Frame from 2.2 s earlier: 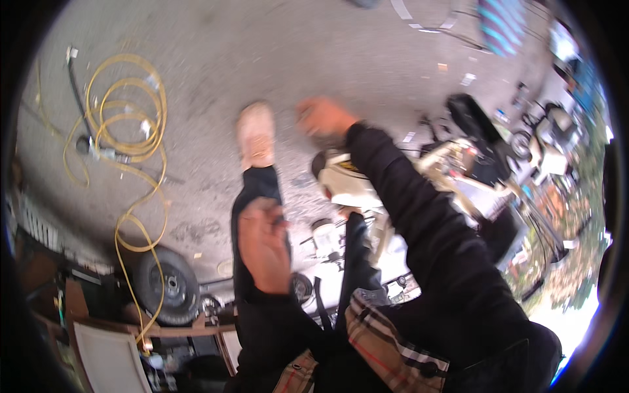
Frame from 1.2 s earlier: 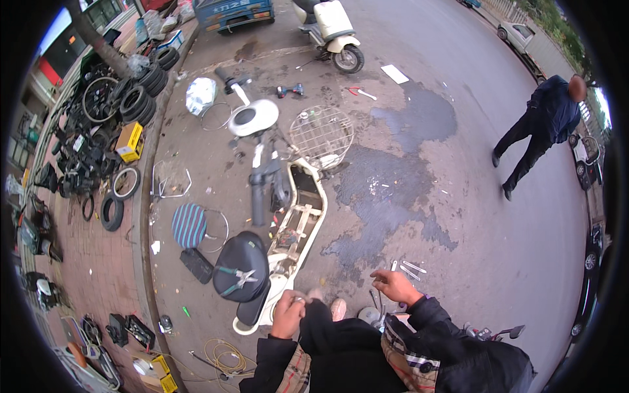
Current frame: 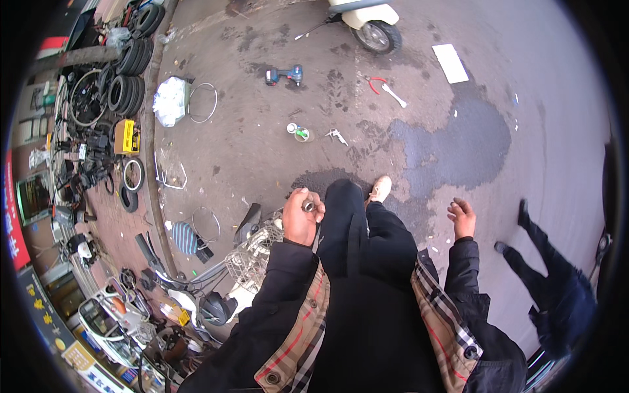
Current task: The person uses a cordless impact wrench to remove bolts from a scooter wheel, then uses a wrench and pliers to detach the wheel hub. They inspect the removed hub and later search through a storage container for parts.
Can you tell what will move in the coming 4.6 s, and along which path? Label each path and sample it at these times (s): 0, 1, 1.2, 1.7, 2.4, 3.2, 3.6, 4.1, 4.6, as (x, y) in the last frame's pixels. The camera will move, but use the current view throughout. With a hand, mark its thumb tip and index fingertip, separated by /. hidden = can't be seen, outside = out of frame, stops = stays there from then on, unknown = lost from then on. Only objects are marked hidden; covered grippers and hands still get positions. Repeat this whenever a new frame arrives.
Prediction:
blue cordless impact wrench: (285, 75) (285, 75) (287, 77) (336, 62) (370, 64) (375, 67) (373, 69) (373, 74) (374, 67)
steel socket: (309, 205) hidden hidden hidden (359, 57) (371, 58) (371, 58) (371, 60) (373, 52)
left hand: (302, 191)/(307, 199) (283, 77)/(282, 86) (282, 74)/(281, 81) (350, 70)/(346, 71) (356, 53)/(360, 54) (368, 50)/(372, 54) (367, 51)/(372, 54) (370, 56)/(372, 58) (370, 47)/(376, 51)
right hand: (454, 205)/(454, 200) (363, 97)/(364, 96) (360, 85)/(360, 83) (347, 73)/(344, 53) (366, 69)/(369, 67) (372, 68)/(372, 70) stops

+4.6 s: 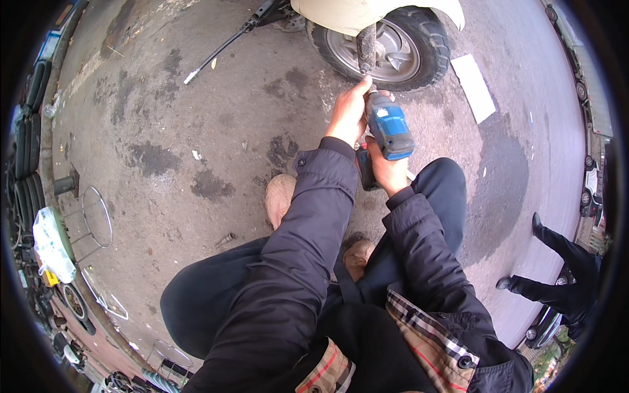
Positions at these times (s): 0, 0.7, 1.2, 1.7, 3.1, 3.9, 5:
blue cordless impact wrench: (385, 136) (353, 119) (353, 118) (351, 117) (323, 112) stops
steel socket: (371, 89) (365, 73) (365, 73) (364, 73) hidden hidden hidden
left hand: (367, 76)/(377, 83) (366, 73)/(367, 85) (361, 73)/(369, 83) (357, 70)/(367, 80) (242, 77)/(222, 75) (283, 113)/(274, 115) (462, 377)/(460, 373)
right hand: (368, 141)/(371, 139) (352, 114)/(355, 104) (343, 131)/(356, 120) (359, 114)/(351, 112) (374, 136)/(373, 132) (331, 169)/(328, 166) (380, 361)/(376, 348)

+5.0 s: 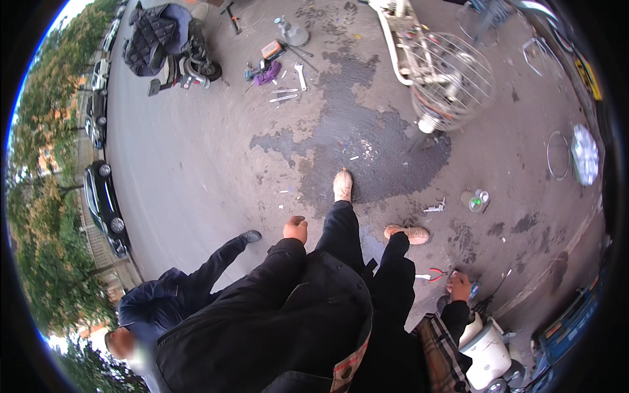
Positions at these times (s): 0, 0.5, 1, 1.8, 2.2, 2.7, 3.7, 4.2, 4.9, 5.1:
silver adjustable wrench: (301, 77) (301, 77) (301, 77) (302, 75) (281, 130) (313, 236) (387, 325) (418, 321) (437, 320) (439, 320)
left hand: (302, 223)/(301, 219) (258, 167)/(261, 165) (290, 118)/(294, 119) (270, 100)/(273, 100) (277, 112)/(292, 124) (323, 222)/(321, 229) (421, 307)/(417, 302) (465, 280)/(470, 270) stops
right hand: (454, 275)/(454, 274) (413, 214)/(416, 215) (330, 97)/(339, 96) (307, 83)/(313, 87) (280, 134)/(277, 144) (313, 235)/(306, 233) (400, 326)/(397, 321) (429, 320)/(425, 317) (440, 317)/(438, 318) (440, 316)/(439, 320)

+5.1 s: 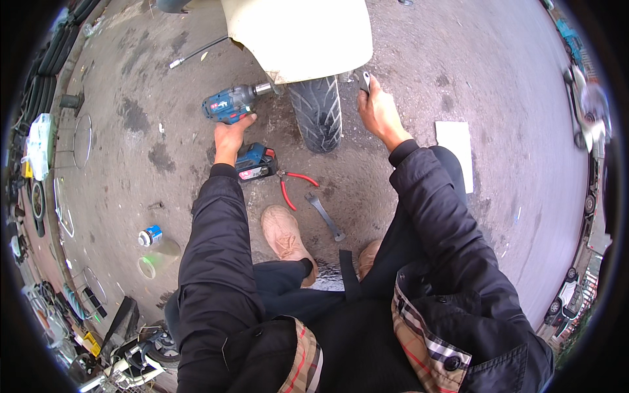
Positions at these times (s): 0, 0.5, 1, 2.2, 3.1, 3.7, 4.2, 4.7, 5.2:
blue cordless impact wrench: (237, 124) (237, 125) (237, 126) (238, 129) (228, 142) (219, 186) (210, 176) stops
steel socket: (262, 88) (264, 88) (266, 88) (272, 90) (258, 103) (232, 154) stops
silver adjustable wrench: (368, 90) (363, 90) (359, 89) hidden (359, 97) (364, 114) (376, 121) (367, 159) (365, 165)
left hand: (252, 118)/(241, 119) (253, 118)/(239, 120) (254, 119)/(237, 119) (254, 123)/(238, 127) (247, 133)/(237, 137) (221, 172)/(201, 183) (267, 82)/(269, 80) (253, 82)/(259, 83) (259, 114)/(254, 119)
right hand: (359, 92)/(369, 81) (357, 92)/(374, 74) (358, 91)/(372, 69) (359, 80)/(366, 84) (357, 81)/(364, 83) (356, 82)/(361, 82) (365, 89)/(367, 93) (366, 164)/(370, 169) (368, 169)/(368, 171)

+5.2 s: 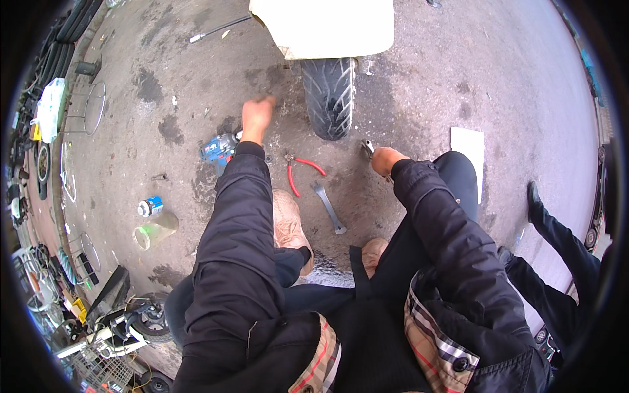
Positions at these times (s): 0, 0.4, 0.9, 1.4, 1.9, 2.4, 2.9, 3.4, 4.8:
silver adjustable wrench: (375, 158) (383, 197) stops
scooter front wheel with cream fender: (329, 88) (318, 88) (300, 76) (301, 73) (303, 73) stops
left hand: (274, 96)/(269, 100) (285, 66)/(276, 69) (262, 60)/(266, 60) (252, 68)/(266, 70) unknown
right hand: (378, 165)/(378, 168) (376, 163)/(374, 164) (375, 161)/(375, 159) (362, 176)/(369, 169) (357, 177)/(361, 163) (357, 177)/(362, 166) (356, 179)/(362, 170) stops

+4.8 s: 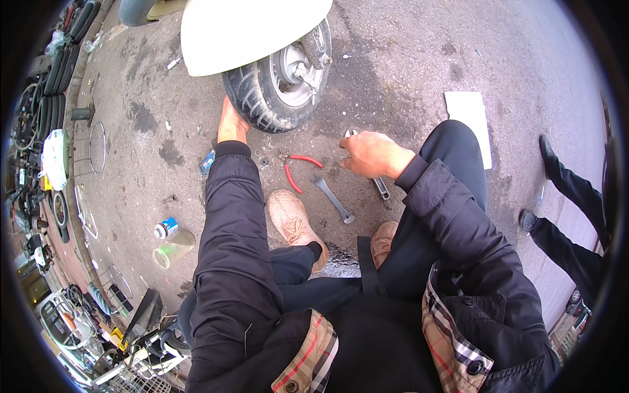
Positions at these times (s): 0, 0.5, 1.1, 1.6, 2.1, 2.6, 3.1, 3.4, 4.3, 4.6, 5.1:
scooter front wheel with cream fender: (282, 72) (285, 69) (283, 61) (282, 61) (284, 62) (284, 63) (284, 62) (283, 66) (284, 82) stops
left hand: (237, 82)/(248, 82) (243, 93)/(226, 79) (239, 90)/(219, 64) (238, 86)/(212, 60) (238, 87)/(214, 66) (240, 87)/(214, 68) (239, 87)/(216, 67) (246, 92)/(221, 69) (252, 59)/(252, 56) (251, 67)/(247, 58) (261, 66)/(248, 51)
right hand: (348, 164)/(353, 156) (333, 165)/(337, 162) (343, 164)/(346, 159) (351, 161)/(354, 156) (347, 161)/(350, 156) (344, 163)/(348, 154) (344, 164)/(348, 154) (342, 135)/(347, 117) (297, 136)/(318, 103) (294, 136)/(314, 93) (294, 136)/(314, 92)

